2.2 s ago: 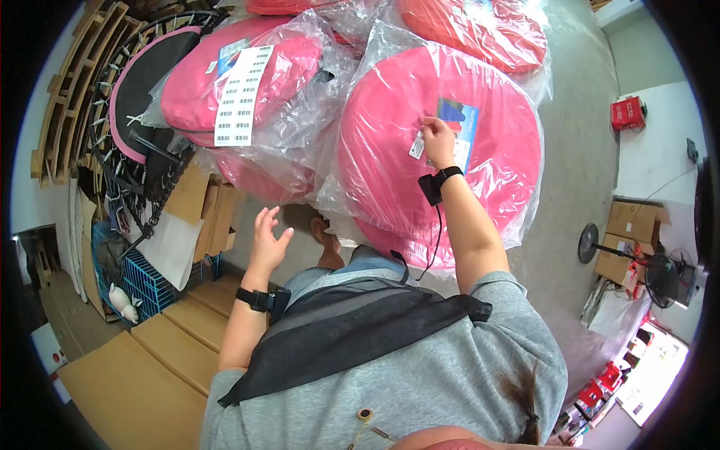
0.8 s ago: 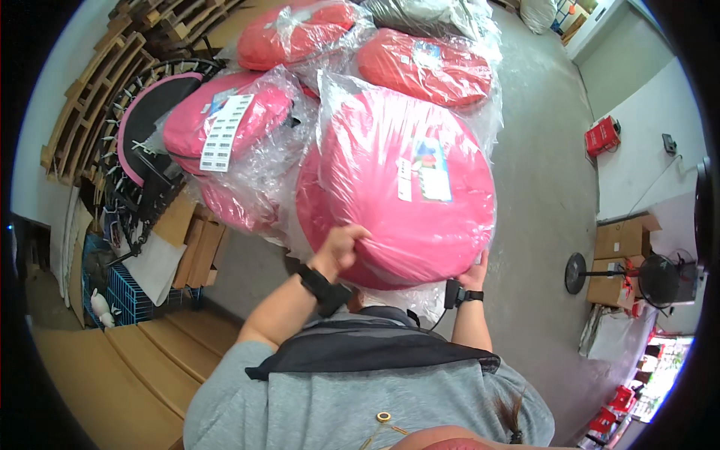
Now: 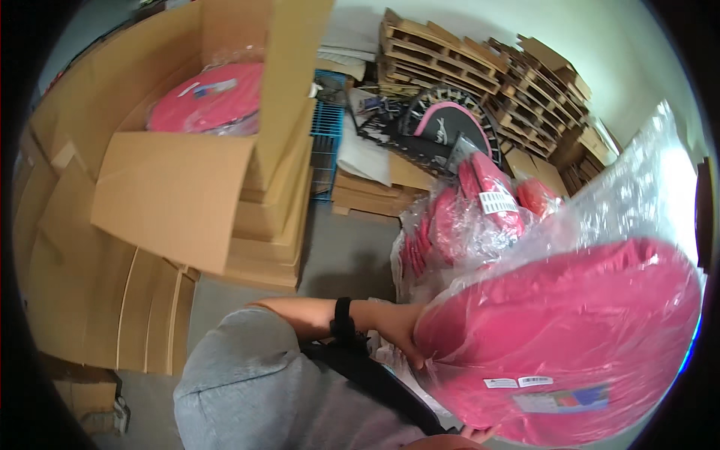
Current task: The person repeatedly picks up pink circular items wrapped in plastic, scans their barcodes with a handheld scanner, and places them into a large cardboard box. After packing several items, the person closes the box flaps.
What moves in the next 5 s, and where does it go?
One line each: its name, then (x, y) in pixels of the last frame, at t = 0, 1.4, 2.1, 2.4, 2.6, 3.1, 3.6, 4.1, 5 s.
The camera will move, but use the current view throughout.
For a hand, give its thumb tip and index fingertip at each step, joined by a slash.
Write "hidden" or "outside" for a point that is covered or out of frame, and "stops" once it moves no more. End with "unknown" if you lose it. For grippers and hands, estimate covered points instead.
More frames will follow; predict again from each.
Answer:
pink round item in plastic wrap: (559, 343) (293, 236) (251, 140) (247, 145) (241, 151) (241, 151) (241, 151) (241, 151) hidden
left hand: (424, 353)/(457, 321) (179, 324)/(174, 288) (176, 184)/(174, 169) (206, 239)/(198, 210) (206, 240)/(198, 207) (185, 227)/(181, 197) (396, 366)/(418, 344) (434, 313)/(438, 300) (482, 220)/(477, 213)
right hand: (479, 416)/(501, 412) (489, 305)/(479, 293) (321, 152)/(316, 151) (314, 156)/(312, 157) (351, 256)/(345, 233) (412, 404)/(413, 399) (465, 396)/(466, 392) (469, 388)/(469, 384) (509, 301)/(508, 299)

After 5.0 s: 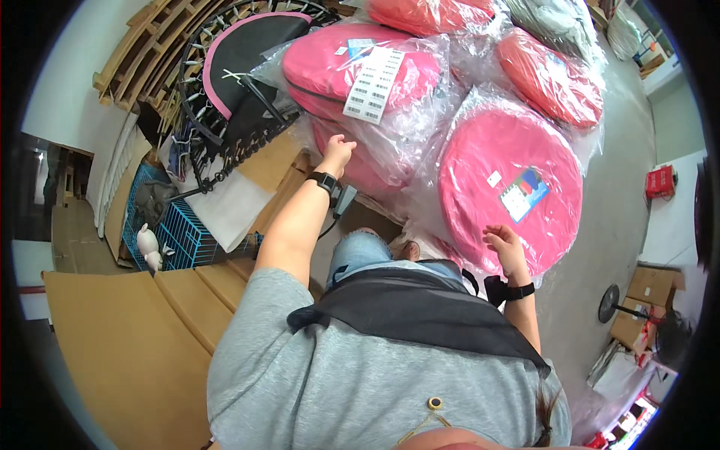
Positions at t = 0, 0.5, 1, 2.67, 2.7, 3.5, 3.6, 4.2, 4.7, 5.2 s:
small barcode sticker: hidden hidden hidden (357, 60) (356, 58) (454, 128) (472, 150) (502, 170) stops
left hand: (355, 143)/(345, 136) (356, 111)/(355, 110) (339, 110)/(340, 104) (357, 54)/(357, 58) (354, 51)/(355, 55) (445, 137)/(453, 128) (458, 152)/(465, 143) (404, 193)/(407, 186) (386, 197)/(387, 190) (392, 198)/(393, 191)
right hand: (489, 235)/(487, 227) (425, 129)/(422, 129) (379, 85)/(372, 87) (375, 88)/(378, 86) (376, 87)/(382, 86) (460, 139)/(454, 138) (481, 162)/(474, 162) (503, 172)/(507, 171) (499, 171)/(502, 170) (500, 171)/(510, 163)

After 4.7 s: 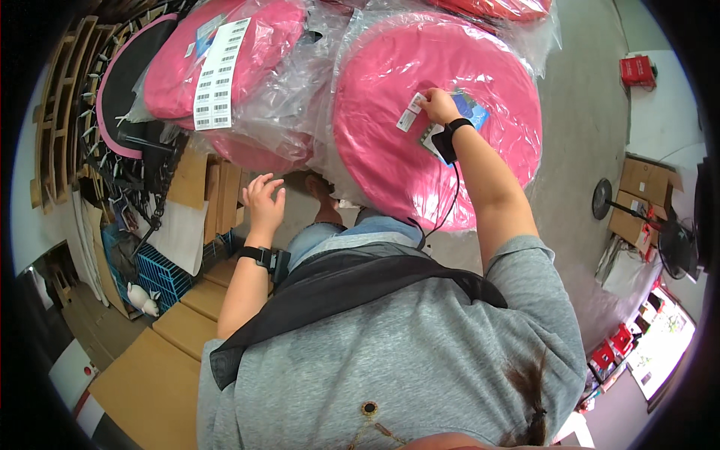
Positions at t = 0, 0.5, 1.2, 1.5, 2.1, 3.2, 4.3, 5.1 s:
pink round item in plastic wrap: (436, 121) (436, 121) (436, 121) (439, 122) (484, 157) (296, 449) outside (223, 439)
small barcode sticker: (417, 102) (416, 102) (418, 102) (418, 102) hidden (282, 437) outside (216, 445)
left hand: (282, 192)/(281, 183) (289, 190)/(288, 180) (345, 154)/(336, 143) (360, 141)/(352, 141) (451, 253)/(461, 209) outside/(298, 447) outside (257, 438)/(247, 434)
right hand: (418, 102)/(423, 98) (418, 102)/(430, 89) (471, 128)/(476, 120) (492, 221)/(487, 221) (489, 221)/(471, 212) (422, 416)/(420, 401) outside (223, 418)/(221, 413)

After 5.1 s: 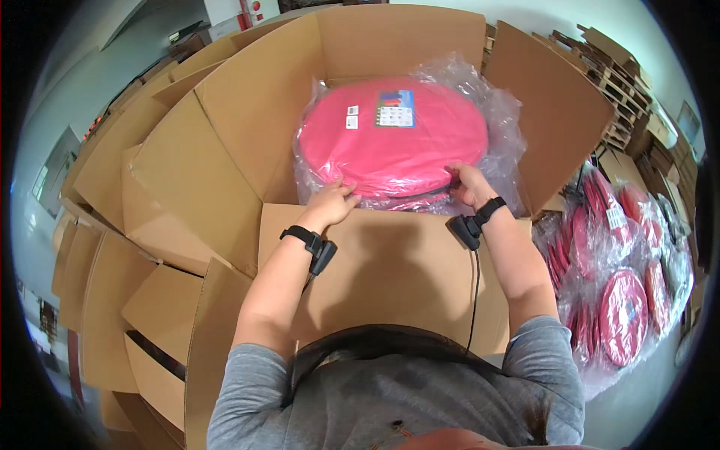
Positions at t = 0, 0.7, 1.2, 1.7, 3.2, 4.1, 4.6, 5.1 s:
pink round item in plastic wrap: (393, 135) (409, 140) (409, 140) (409, 140) hidden hidden hidden hidden
left hand: (361, 198)/(354, 182) (345, 191)/(338, 173) (512, 292)/(530, 265) (550, 345)/(557, 333) (598, 213)/(594, 208) (608, 210)/(610, 213) stops
right hand: (453, 165)/(448, 165) (486, 440)/(490, 436) outside (511, 446)/(512, 444) (606, 283)/(605, 283) (607, 240)/(606, 242) (611, 221)/(610, 226) (611, 219)/(609, 218)

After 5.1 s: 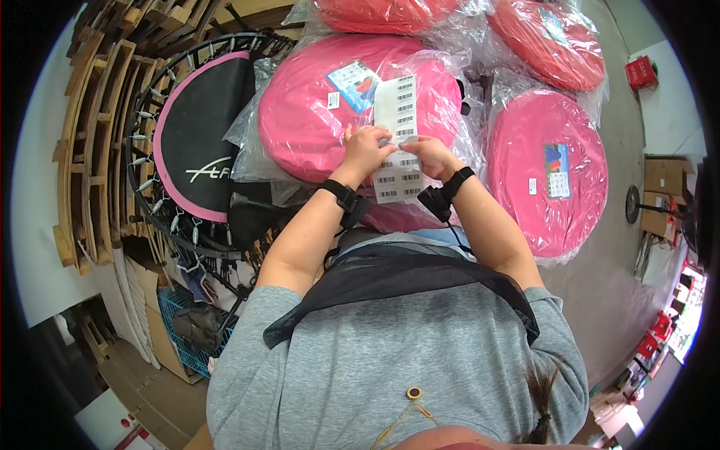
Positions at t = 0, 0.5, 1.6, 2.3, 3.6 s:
small barcode sticker: hidden (387, 143) (364, 121) (508, 167) (519, 164)
left hand: (394, 149)/(388, 138) (392, 146)/(389, 141) (355, 117)/(355, 119) (496, 190)/(499, 176) unknown
right hand: (403, 145)/(396, 142) (402, 148)/(395, 145) (406, 146)/(421, 127) (518, 173)/(514, 170) (521, 166)/(519, 153)

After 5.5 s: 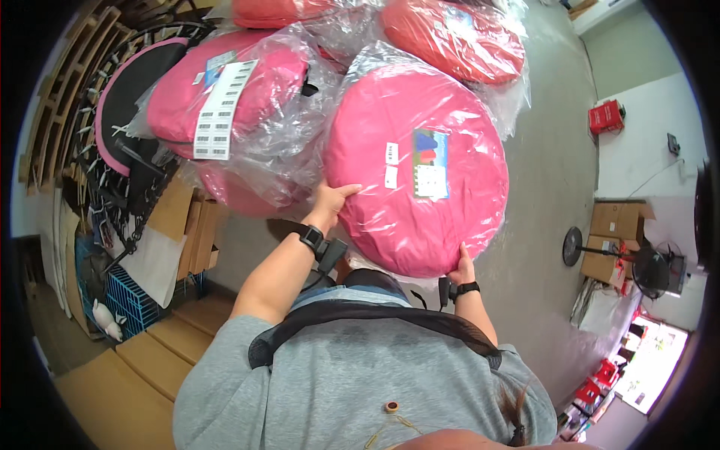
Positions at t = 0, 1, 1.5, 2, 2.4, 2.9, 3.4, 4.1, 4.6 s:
pink round item in plastic wrap: (416, 172) (476, 413) outside outside outside outside outside stops
small barcode sticker: (391, 153) outside outside hidden hidden outside outside hidden hidden
left hand: (359, 187)/(348, 174) outside outside outside outside outside outside outside (291, 380)/(278, 359)
right hand: (463, 241)/(450, 240) (475, 322)/(493, 299) (448, 400)/(472, 375) outside outside (167, 448)/(165, 444) outside (411, 399)/(408, 396) (386, 364)/(383, 360)

